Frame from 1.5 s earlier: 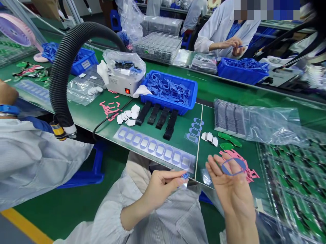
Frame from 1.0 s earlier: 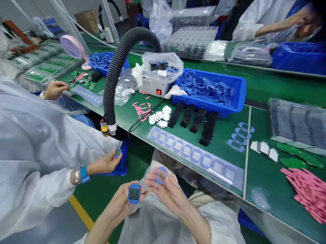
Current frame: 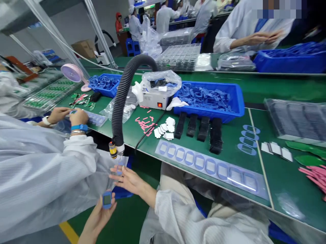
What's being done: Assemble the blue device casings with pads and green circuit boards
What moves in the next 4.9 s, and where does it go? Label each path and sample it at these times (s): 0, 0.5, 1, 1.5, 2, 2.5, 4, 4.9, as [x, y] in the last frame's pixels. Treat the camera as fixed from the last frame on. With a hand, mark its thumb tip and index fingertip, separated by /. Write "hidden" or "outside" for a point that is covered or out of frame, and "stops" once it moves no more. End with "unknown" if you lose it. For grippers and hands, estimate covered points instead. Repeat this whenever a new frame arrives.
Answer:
blue device casing with screen and white pad: [107, 200] [120, 176] [124, 167] [183, 184] [254, 193] [255, 193] [291, 213] [298, 215]
blue oval face cover with clear window: [119, 171] [125, 163] [139, 181] [238, 183] outside outside hidden hidden
left hand: [109, 197]/[108, 181] [120, 176]/[120, 167] [123, 166]/[125, 159] [177, 176]/[180, 171] [238, 177]/[250, 177] [234, 181]/[254, 177] [286, 228]/[295, 209] [281, 227]/[317, 208]
right hand: [121, 165]/[115, 166] [128, 159]/[123, 159] [139, 177]/[134, 178] [249, 181]/[222, 173] outside/[324, 200] outside [287, 228]/[309, 196] [280, 220]/[316, 205]

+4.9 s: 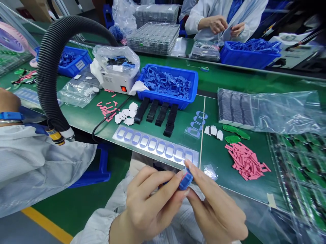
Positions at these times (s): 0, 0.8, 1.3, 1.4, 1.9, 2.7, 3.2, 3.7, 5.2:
blue device casing with screen and white pad: [185, 180] [185, 190] [188, 184] [188, 186] [189, 191] [190, 182] [194, 181] [194, 180] [196, 188]
left hand: [177, 189]/[187, 173] [185, 193]/[190, 188] [175, 180]/[186, 183] [177, 183]/[187, 185] [182, 190]/[186, 189] [187, 184]/[190, 184] [194, 184]/[196, 180] [198, 189]/[191, 180] [179, 182]/[185, 165]
right hand: [182, 184]/[192, 171] [189, 191]/[185, 188] [179, 187]/[194, 174] [177, 191]/[197, 175] [196, 190]/[195, 185] [199, 185]/[197, 182] [192, 182]/[201, 177] [198, 183]/[198, 181] [200, 181]/[196, 175]

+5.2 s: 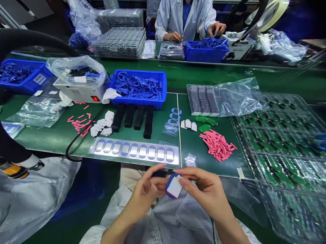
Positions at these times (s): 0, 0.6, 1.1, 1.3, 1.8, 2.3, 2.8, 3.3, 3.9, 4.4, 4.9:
blue device casing with screen and white pad: [174, 186] [174, 200] [166, 197] [164, 199] [163, 196] [167, 194] [166, 185] [165, 180] stops
green circuit board: [205, 128] [205, 128] [204, 129] [204, 129] [203, 130] [181, 186] [177, 174] [182, 173] [170, 180] [171, 181] [171, 183]
left hand: [157, 185]/[165, 165] [166, 191]/[171, 175] [159, 188]/[169, 183] [158, 190]/[168, 185] [157, 189]/[167, 183] [160, 188]/[172, 176] [158, 179]/[168, 171] [159, 181]/[163, 168] [168, 186]/[164, 170] [170, 190]/[164, 171] [171, 192]/[164, 174]
right hand: [176, 178]/[173, 173] [172, 186]/[164, 184] [209, 129]/[201, 125] [206, 130]/[202, 127] [209, 131]/[202, 132] [192, 187]/[182, 190] [181, 181]/[180, 169] [185, 181]/[183, 161] [176, 190]/[170, 172] [177, 189]/[171, 173] [177, 190]/[170, 176]

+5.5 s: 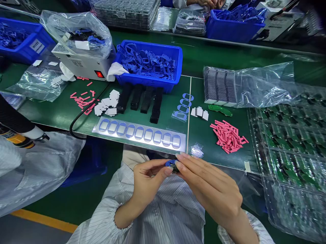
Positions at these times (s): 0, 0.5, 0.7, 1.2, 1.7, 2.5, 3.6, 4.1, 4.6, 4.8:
blue device casing with screen and white pad: [172, 165] [183, 176] [185, 179] [181, 171] [185, 171] [192, 180] [190, 75] [213, 61] [250, 38] [250, 38]
green circuit board: [175, 169] [184, 180] [184, 183] [182, 176] [185, 173] [189, 179] [189, 75] hidden hidden hidden
left hand: [174, 168]/[171, 160] [180, 182]/[183, 169] [181, 184]/[186, 173] [175, 171]/[179, 164] [187, 190]/[180, 156] [187, 190]/[186, 167] unknown
right hand: [186, 176]/[177, 167] [185, 178]/[182, 170] [185, 177]/[183, 174] [185, 174]/[184, 168] [192, 170]/[188, 159] [193, 188]/[199, 169] [197, 71]/[195, 73] [209, 66]/[202, 68] [189, 125]/[185, 125] [159, 126]/[163, 125]

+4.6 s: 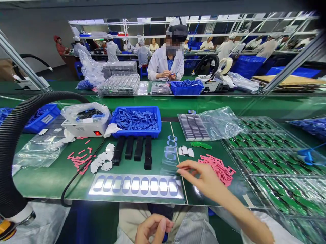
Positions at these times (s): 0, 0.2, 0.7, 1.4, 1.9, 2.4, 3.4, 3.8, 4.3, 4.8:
small dark LCD panel: hidden hidden [148, 168] [177, 237] [183, 229] [189, 233] [176, 214] [173, 212] outside [189, 241]
right hand: [179, 169]/[176, 170] [155, 173]/[159, 171] [148, 168]/[153, 170] [174, 240]/[171, 243] [191, 216]/[189, 221] [195, 216]/[193, 225] [203, 194]/[204, 198] [197, 211]/[191, 192] outside/[193, 237] [201, 229]/[201, 236]

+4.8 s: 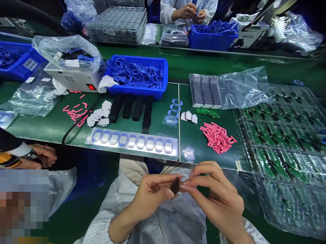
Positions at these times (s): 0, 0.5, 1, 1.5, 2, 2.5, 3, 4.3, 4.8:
small dark LCD panel: [175, 186] [177, 186] [178, 183] [168, 165] [173, 165] [178, 185] [185, 148] [189, 149] [196, 148]
empty blue casing frame: hidden hidden hidden hidden hidden hidden hidden [147, 63] [176, 143]
clear protective film: hidden hidden hidden [193, 159] [188, 152] hidden hidden hidden hidden
left hand: [176, 190]/[182, 176] [180, 193]/[185, 175] [182, 191]/[184, 172] [170, 163]/[172, 158] [176, 172]/[172, 153] [175, 175]/[178, 158] [164, 115]/[162, 107] [153, 56]/[153, 62] [178, 149]/[181, 121]
right hand: [188, 179]/[187, 185] [187, 176]/[183, 181] [185, 173]/[183, 178] [198, 162]/[197, 166] [189, 164]/[185, 156] [184, 198]/[175, 179] [188, 153]/[181, 148] [189, 151]/[182, 146] [199, 154]/[194, 145]

